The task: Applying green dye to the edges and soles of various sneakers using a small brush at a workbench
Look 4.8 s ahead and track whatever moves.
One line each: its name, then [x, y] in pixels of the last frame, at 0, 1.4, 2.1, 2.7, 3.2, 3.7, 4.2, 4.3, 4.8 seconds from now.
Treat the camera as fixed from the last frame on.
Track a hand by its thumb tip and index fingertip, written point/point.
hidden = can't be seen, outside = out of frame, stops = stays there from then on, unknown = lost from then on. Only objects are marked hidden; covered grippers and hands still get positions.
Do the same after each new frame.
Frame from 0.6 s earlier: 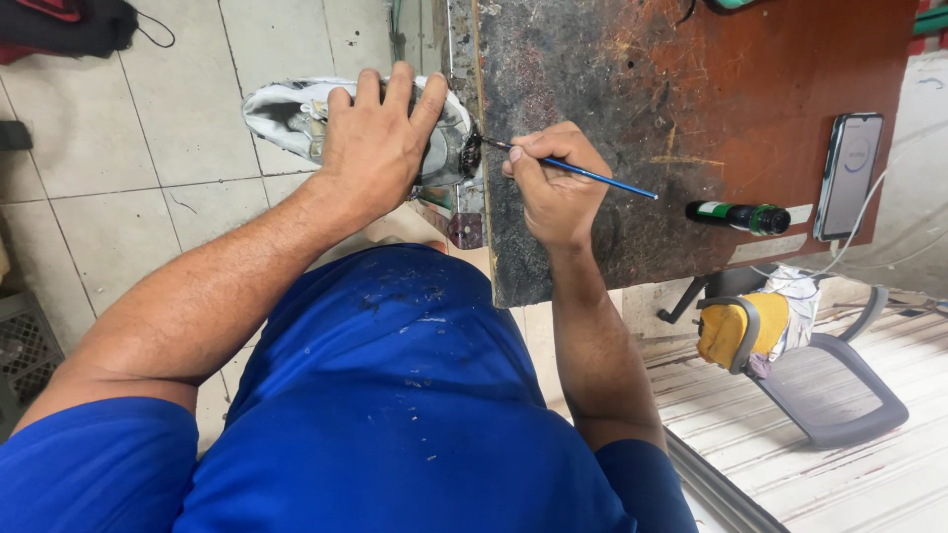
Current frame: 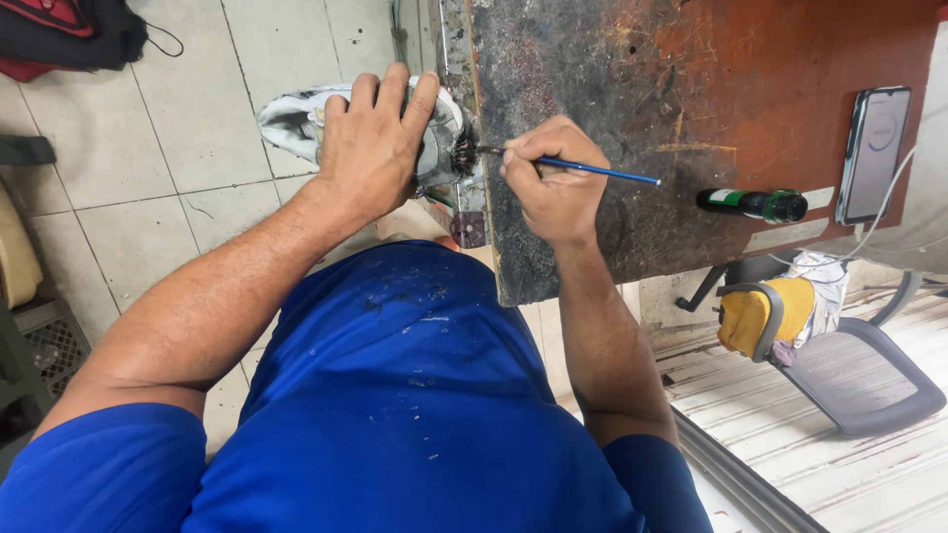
small blue paintbrush: [567, 164] [559, 175] [564, 169] [562, 167] [558, 168] [559, 172] [561, 183] stops
right hand: [508, 152]/[517, 160] [501, 158]/[514, 171] [504, 149]/[515, 164] [502, 147]/[513, 156] [502, 148]/[517, 163] [502, 149]/[514, 166] [500, 161]/[513, 176] stops

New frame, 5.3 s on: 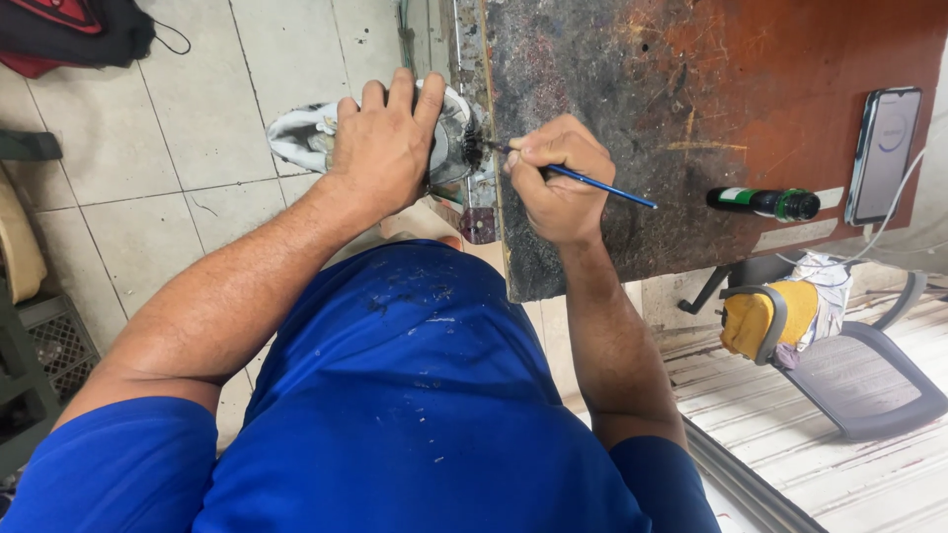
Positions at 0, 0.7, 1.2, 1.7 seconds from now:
white and gray sneaker: [370, 138] [362, 132] [364, 128] [341, 66]
small blue paintbrush: [572, 173] [570, 176] [573, 168] [622, 179]
left hand: [408, 147]/[433, 76] [412, 136]/[432, 71] [411, 137]/[434, 71] [394, 126]/outside
right hand: [513, 152]/[524, 168] [507, 153]/[522, 167] [514, 143]/[528, 155] [549, 183]/[587, 156]

